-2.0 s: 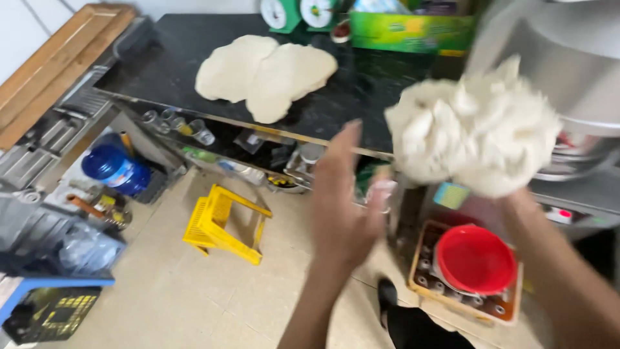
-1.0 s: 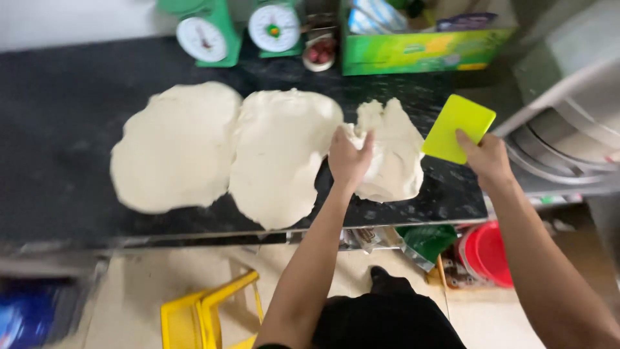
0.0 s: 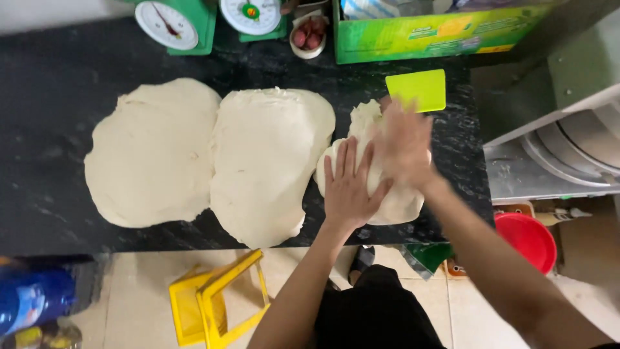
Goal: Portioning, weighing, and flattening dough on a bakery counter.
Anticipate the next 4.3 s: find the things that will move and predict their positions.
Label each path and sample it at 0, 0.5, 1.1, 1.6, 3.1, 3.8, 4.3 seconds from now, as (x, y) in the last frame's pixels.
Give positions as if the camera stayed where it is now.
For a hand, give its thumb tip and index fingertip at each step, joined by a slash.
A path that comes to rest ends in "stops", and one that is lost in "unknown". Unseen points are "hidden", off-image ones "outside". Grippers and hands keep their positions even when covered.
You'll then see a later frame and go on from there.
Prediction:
rough lump of dough: (376, 170) (373, 172) (366, 174) (356, 177) stops
wooden-handled pastry brush: hidden hidden hidden hidden hidden outside (142, 162)
left hand: (390, 180)/(368, 143) (282, 160)/(311, 141) (92, 214)/(133, 192) (53, 212)/(63, 195) unknown
right hand: (383, 126)/(401, 100) (338, 174)/(349, 140) (370, 153)/(376, 128) (256, 179)/(263, 151) outside outside (141, 140)/(157, 145)

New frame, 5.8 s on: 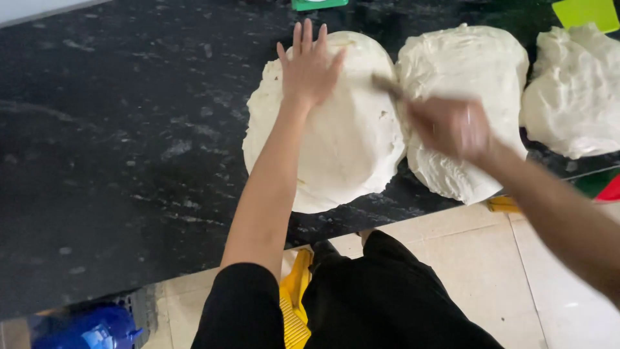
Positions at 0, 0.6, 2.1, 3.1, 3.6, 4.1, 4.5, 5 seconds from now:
wooden-handled pastry brush: (402, 97) (451, 181) (589, 126) outside outside outside outside outside
left hand: (343, 53)/(321, 27) (330, 222)/(351, 198) (482, 143)/(451, 110) (504, 184)/(492, 146) (606, 90)/(574, 57) outside (535, 151)/(534, 116) (351, 48)/(309, 26)
right hand: (404, 106)/(412, 116) (474, 182)/(472, 172) (565, 109)/(546, 115) outside outside outside outside outside

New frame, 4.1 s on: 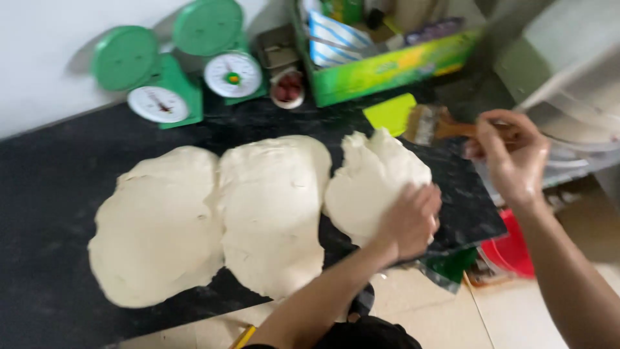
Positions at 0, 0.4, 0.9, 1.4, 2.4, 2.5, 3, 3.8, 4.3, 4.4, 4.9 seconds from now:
lime green dough scraper: (390, 114) (390, 114) (390, 114) (407, 102) (395, 103) (410, 99) (556, 191) (304, 172) (107, 227) (106, 218) (153, 207)
wooden-handled pastry brush: (448, 127) (268, 64) (258, 68) (258, 68) hidden hidden hidden hidden hidden hidden hidden
left hand: (434, 220)/(434, 200) (308, 251)/(303, 222) (192, 173)/(168, 159) (217, 241)/(211, 210) (303, 201)/(291, 170) (329, 199)/(320, 166) (429, 155)/(421, 133) (176, 236)/(164, 213) (135, 243)/(140, 229) (147, 227)/(153, 214) (151, 227)/(166, 226)
right hand: (480, 130)/(479, 123) (308, 58)/(305, 57) (315, 91)/(318, 89) (409, 99)/(426, 115) (403, 105)/(412, 108) (417, 100)/(428, 99) (555, 193)/(567, 196) (319, 175)/(321, 163) (142, 213)/(158, 207) (142, 204)/(158, 197) (178, 208)/(192, 200)

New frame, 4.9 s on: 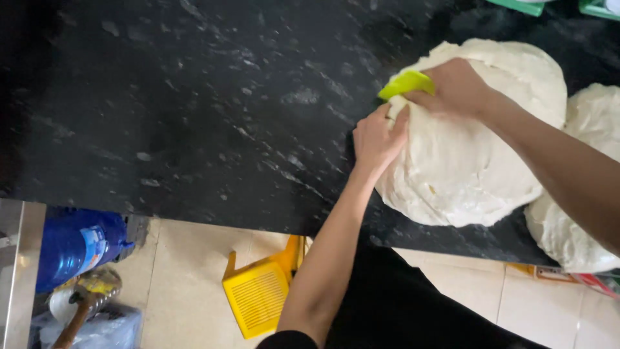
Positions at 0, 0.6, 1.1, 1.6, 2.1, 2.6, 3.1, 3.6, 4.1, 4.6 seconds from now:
lime green dough scraper: (407, 85) (464, 113) (391, 129) (477, 157) (417, 115) (451, 200) (449, 168) (361, 133) (348, 201) (370, 121)
round dough ball: hidden (422, 176) (411, 186) (406, 181) (369, 174) (372, 191) (342, 171) (306, 147) (302, 120) (276, 102)
left hand: (406, 115)/(391, 114) (427, 136)/(418, 120) (398, 161)/(379, 154) (444, 164)/(456, 140) (383, 146)/(371, 135) (422, 190)/(430, 173) (370, 142)/(383, 121) (314, 113)/(322, 102) (329, 87)/(337, 75) (241, 56)/(231, 42)
right hand: (411, 98)/(426, 94) (466, 125)/(481, 116) (393, 138)/(403, 137) (472, 165)/(488, 176) (413, 132)/(425, 150) (445, 195)/(453, 211) (440, 154)/(442, 184) (350, 147)/(354, 145) (351, 189)/(350, 208) (383, 115)/(385, 135)

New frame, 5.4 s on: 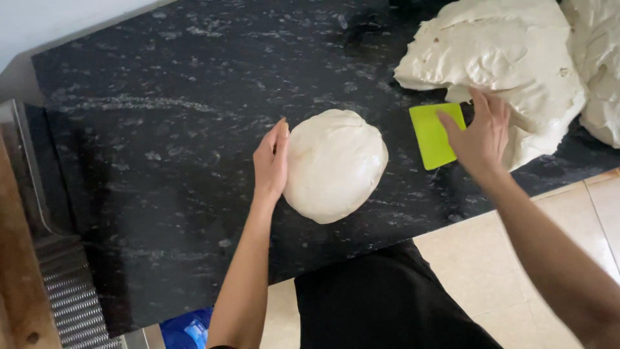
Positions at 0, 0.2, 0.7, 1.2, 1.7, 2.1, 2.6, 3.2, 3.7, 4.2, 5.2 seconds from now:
lime green dough scraper: (439, 135) (446, 117) (446, 117) (446, 117) (446, 117) (446, 117) (446, 117) (446, 117) (446, 117) (433, 127) (530, 123)
round dough ball: (333, 166) (337, 164) (340, 172) (321, 161) (335, 147) (364, 156) outside outside outside stops
left hand: (283, 131)/(284, 121) (289, 154)/(279, 146) (310, 149)/(303, 130) (274, 167)/(268, 156) (295, 176)/(275, 161) (339, 156)/(311, 140) outside outside outside (404, 112)/(391, 106) (534, 166)/(514, 141)
right hand: (434, 116)/(462, 94) (382, 142)/(388, 108) (350, 139)/(347, 108) outside outside (388, 124)/(375, 104) outside outside outside (430, 127)/(460, 97) (524, 136)/(526, 132)

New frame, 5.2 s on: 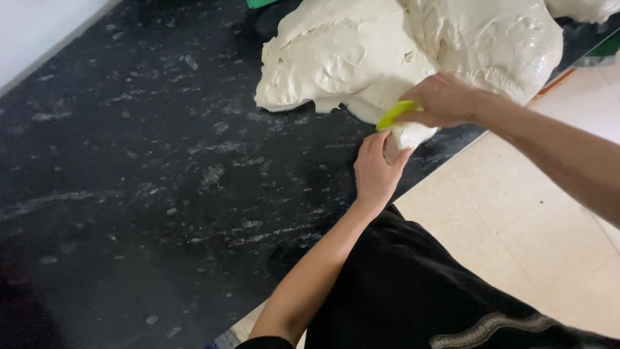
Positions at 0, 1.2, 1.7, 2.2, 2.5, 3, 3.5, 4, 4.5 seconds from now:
lime green dough scraper: (397, 114) (395, 61) (396, 51) (395, 51) (380, 88) (319, 153) (367, 34) outside outside
small piece of dough: (409, 138) outside outside (279, 46) (299, 103) (316, 164) (224, 209) (180, 157) hidden
left hand: (413, 156)/(390, 136) outside outside outside (312, 124)/(290, 83) (329, 171)/(309, 152) (247, 214)/(213, 185) outside outside
right hand: (402, 124)/(406, 116) (388, 56)/(392, 69) (389, 51)/(393, 64) (391, 58)/(397, 62) (374, 99)/(389, 97) (334, 155)/(347, 146) (373, 39)/(395, 26) outside outside

